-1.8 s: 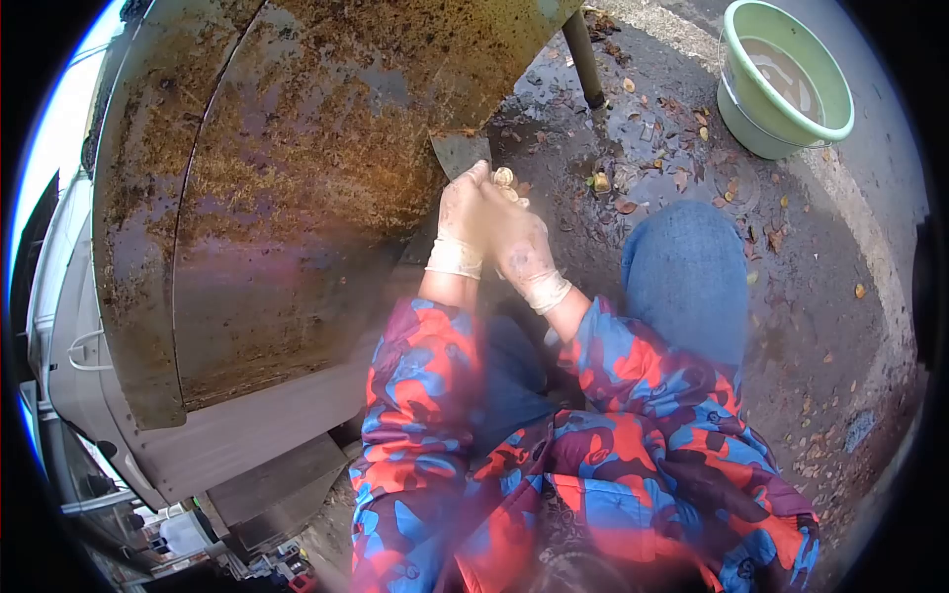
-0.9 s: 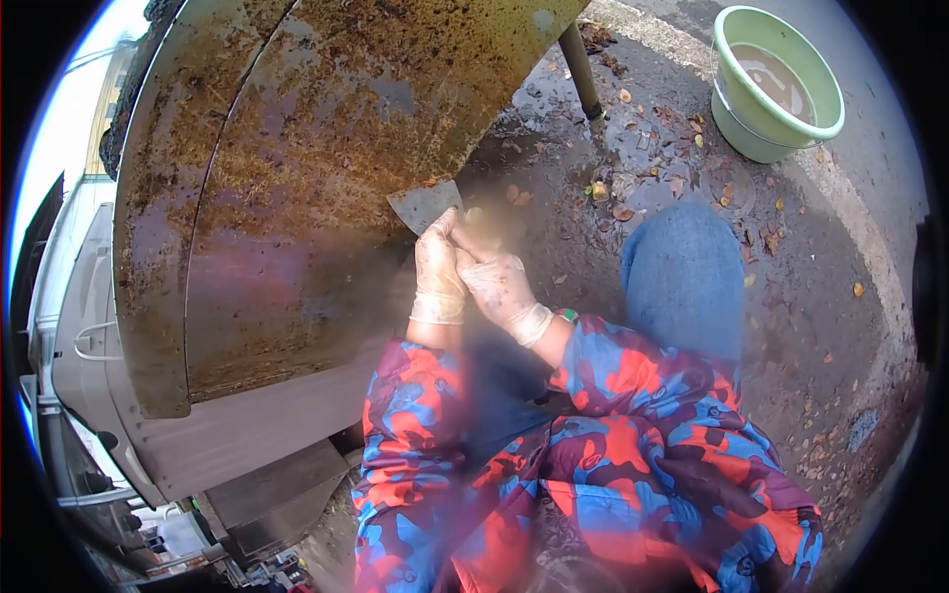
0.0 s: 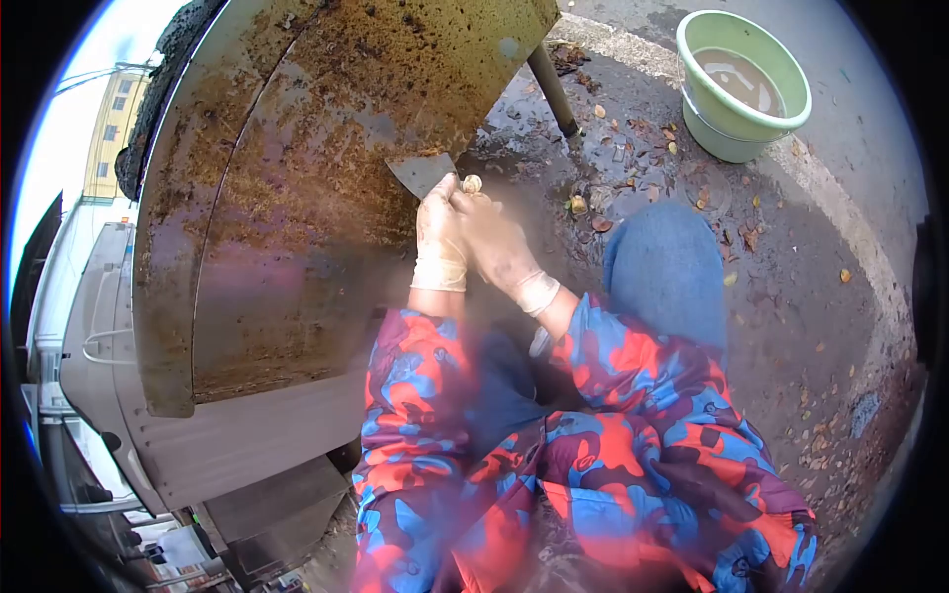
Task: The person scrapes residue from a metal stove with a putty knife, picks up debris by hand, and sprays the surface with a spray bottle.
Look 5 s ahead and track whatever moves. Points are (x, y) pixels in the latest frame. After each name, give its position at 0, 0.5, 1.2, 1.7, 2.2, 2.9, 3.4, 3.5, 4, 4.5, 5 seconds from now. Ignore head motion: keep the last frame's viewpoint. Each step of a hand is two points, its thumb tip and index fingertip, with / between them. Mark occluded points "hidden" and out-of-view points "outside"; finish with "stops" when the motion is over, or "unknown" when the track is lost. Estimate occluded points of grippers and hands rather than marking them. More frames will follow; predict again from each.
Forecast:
putty knife with wooden handle: (432, 185) (413, 231) (438, 163) (419, 232) (425, 225) (418, 172) (417, 250) (415, 249) (402, 223) (358, 196) (422, 225)
left hand: (449, 175)/(468, 182) (426, 221)/(444, 227) (451, 154)/(471, 163) (433, 220)/(453, 221) (436, 209)/(455, 203) (424, 159)/(449, 155) (396, 237)/(451, 217) (404, 230)/(454, 221) (398, 199)/(437, 204) (357, 175)/(401, 179) (446, 215)/(454, 214)
right hand: (461, 226)/(452, 201) (444, 296)/(436, 235) (468, 225)/(455, 175) (463, 292)/(442, 243) (469, 271)/(444, 233) (457, 231)/(443, 183) (469, 291)/(432, 250) (469, 293)/(432, 252) (458, 268)/(421, 236) (414, 247)/(382, 206) (459, 282)/(442, 238)

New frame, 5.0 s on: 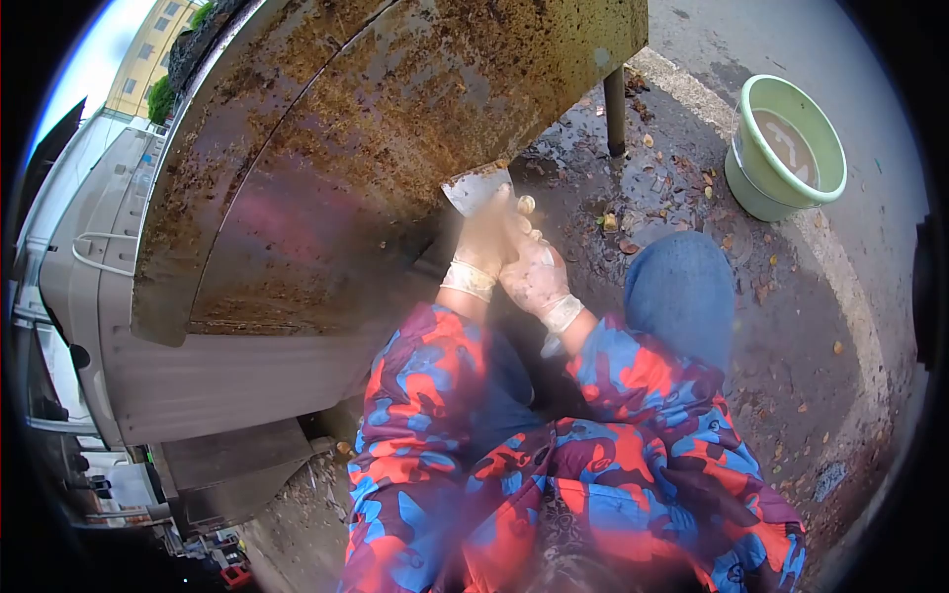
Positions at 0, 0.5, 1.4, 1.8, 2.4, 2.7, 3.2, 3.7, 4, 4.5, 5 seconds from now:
putty knife with wooden handle: (483, 199) (477, 151) (469, 145) (487, 83) (458, 126) (464, 63) (505, 82) (503, 118) (524, 87) (555, 83) (518, 122)
left hand: (510, 195)/(515, 197) (499, 141)/(514, 159) (493, 133)/(510, 148) (521, 75)/(538, 96) (469, 111)/(504, 123) (477, 45)/(519, 79) (545, 72)/(588, 106) (525, 113)/(566, 137) (543, 85)/(575, 111) (590, 74)/(619, 101) (533, 116)/(569, 136)
right hand: (510, 264)/(502, 216) (497, 220)/(493, 172) (493, 221)/(487, 173) (506, 164)/(510, 102) (489, 208)/(478, 146) (484, 139)/(481, 76) (509, 167)/(509, 98) (520, 197)/(519, 149) (545, 156)/(545, 112) (573, 155)/(568, 111) (535, 192)/(539, 145)

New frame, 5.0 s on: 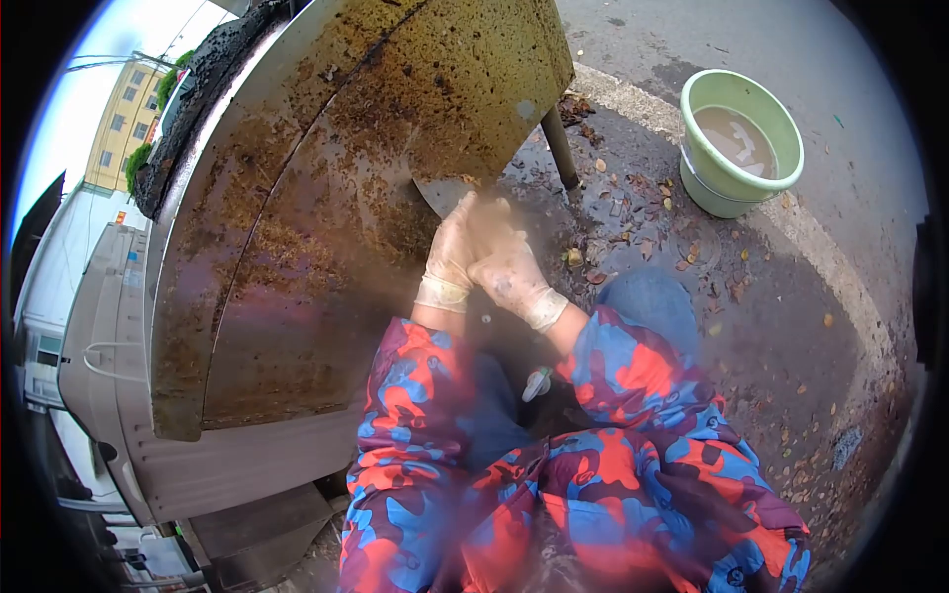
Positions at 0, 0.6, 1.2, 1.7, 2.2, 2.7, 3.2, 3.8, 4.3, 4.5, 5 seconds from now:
putty knife with wooden handle: (449, 205) (460, 171) (481, 160) (456, 175) (473, 135) (462, 165) (461, 140) (487, 69) (458, 157) (456, 167) (457, 135)
left hand: (463, 194)/(501, 205) (471, 164)/(507, 177) (500, 154)/(538, 168) (463, 170)/(507, 167) (485, 126)/(523, 135) (485, 157)/(522, 161) (480, 136)/(514, 142) (506, 67)/(539, 82) (475, 150)/(512, 150) (471, 164)/(507, 161) (471, 132)/(504, 136)
right hand: (474, 270)/(474, 221) (474, 242)/(472, 193) (504, 225)/(507, 162) (490, 234)/(487, 194) (503, 195)/(495, 146) (489, 226)/(489, 170) (485, 203)/(483, 152) (507, 133)/(507, 90) (495, 223)/(484, 168) (492, 232)/(477, 182) (482, 200)/(478, 154)

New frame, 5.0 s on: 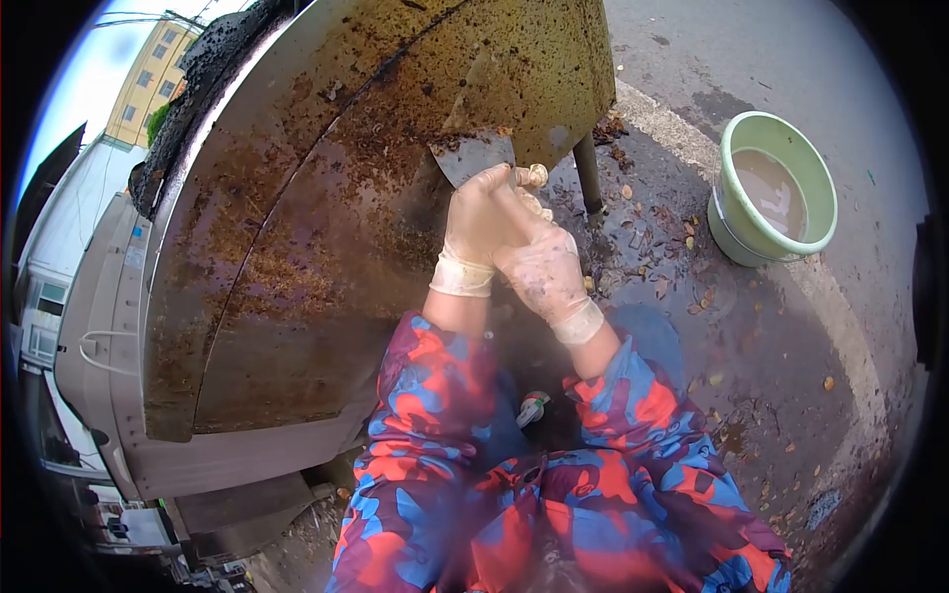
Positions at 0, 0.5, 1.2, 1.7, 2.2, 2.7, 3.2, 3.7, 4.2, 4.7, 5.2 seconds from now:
putty knife with wooden handle: (479, 168) (497, 108) (454, 220) (455, 187) (468, 133) (500, 62) (463, 204) (471, 126) (509, 29) (444, 209) (443, 160)
left hand: (495, 165)/(531, 173) (513, 108)/(548, 119) (472, 209)/(509, 212) (471, 182)/(506, 188) (491, 133)/(526, 141) (534, 59)/(569, 85) (480, 198)/(517, 204) (489, 121)/(526, 135) (536, 26)/(571, 48) (457, 205)/(495, 203) (460, 155)/(492, 163)
right hand: (497, 248)/(500, 194) (512, 189)/(514, 136) (492, 299)/(479, 235) (476, 270)/(472, 212) (487, 217)/(488, 159) (526, 159)/(517, 95) (496, 285)/(488, 225) (497, 210)/(495, 148) (536, 122)/(538, 61) (486, 296)/(471, 237) (471, 248)/(466, 191)

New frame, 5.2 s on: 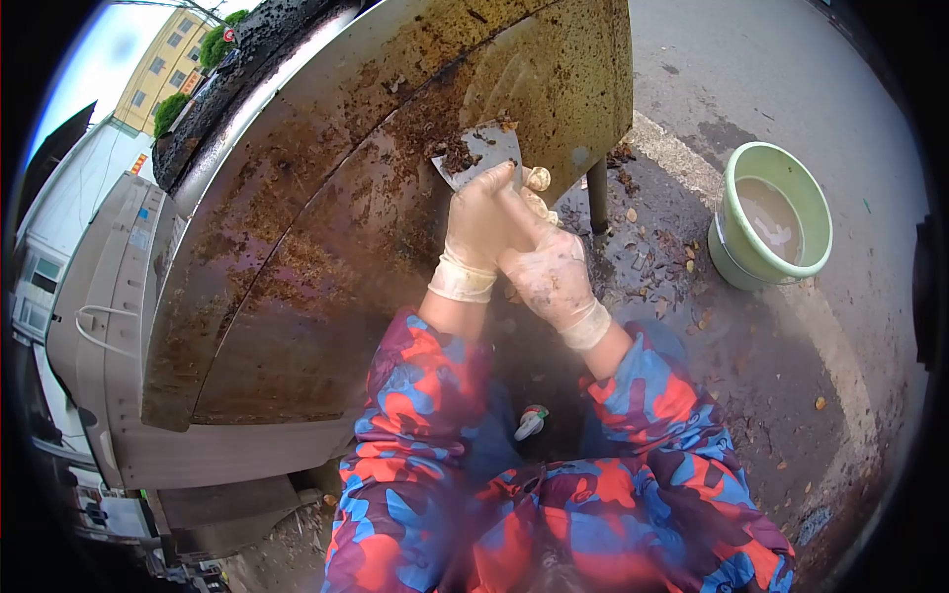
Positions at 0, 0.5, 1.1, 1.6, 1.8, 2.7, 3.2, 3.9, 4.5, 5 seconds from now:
putty knife with wooden handle: (485, 166) (520, 43) (487, 192) (500, 111) (523, 63) (606, 263) (608, 276) (659, 304) (645, 312) (592, 254)
left hand: (500, 163)/(530, 173) (554, 44)/(576, 71) (503, 187)/(548, 193) (517, 111)/(545, 123) (548, 62)/(580, 84) (587, 273)/(554, 221) (535, 267)/(532, 257) (624, 194)/(627, 202) (656, 195)/(664, 205) (536, 253)/(576, 250)
right hand: (505, 252)/(503, 198) (540, 141)/(542, 79) (513, 277)/(507, 218) (523, 195)/(520, 140) (544, 151)/(547, 90) (625, 326)/(611, 271) (635, 324)/(621, 275) (661, 323)/(667, 342) (655, 332)/(653, 334) (620, 307)/(616, 239)

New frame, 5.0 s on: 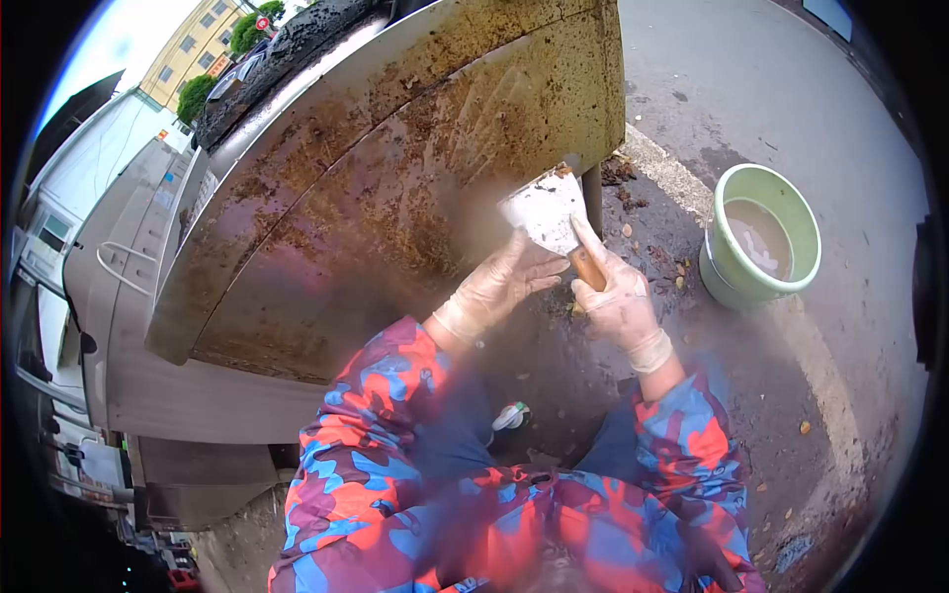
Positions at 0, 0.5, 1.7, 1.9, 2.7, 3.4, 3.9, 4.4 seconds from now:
putty knife with wooden handle: (562, 233) (458, 195) (453, 191) (453, 172) (449, 178) (469, 163) (502, 94) (481, 87)
left hand: (515, 230)/(554, 237) (454, 190)/(504, 190) (456, 179)/(501, 189) (458, 160)/(499, 176) (457, 167)/(500, 183) (488, 154)/(519, 175) (526, 94)/(547, 117) (501, 86)/(528, 106)
right hand: (587, 282)/(583, 220) (475, 247)/(478, 208) (467, 244)/(465, 207) (466, 223)/(465, 189) (462, 234)/(462, 196) (488, 206)/(490, 180) (514, 145)/(516, 117) (490, 149)/(489, 114)

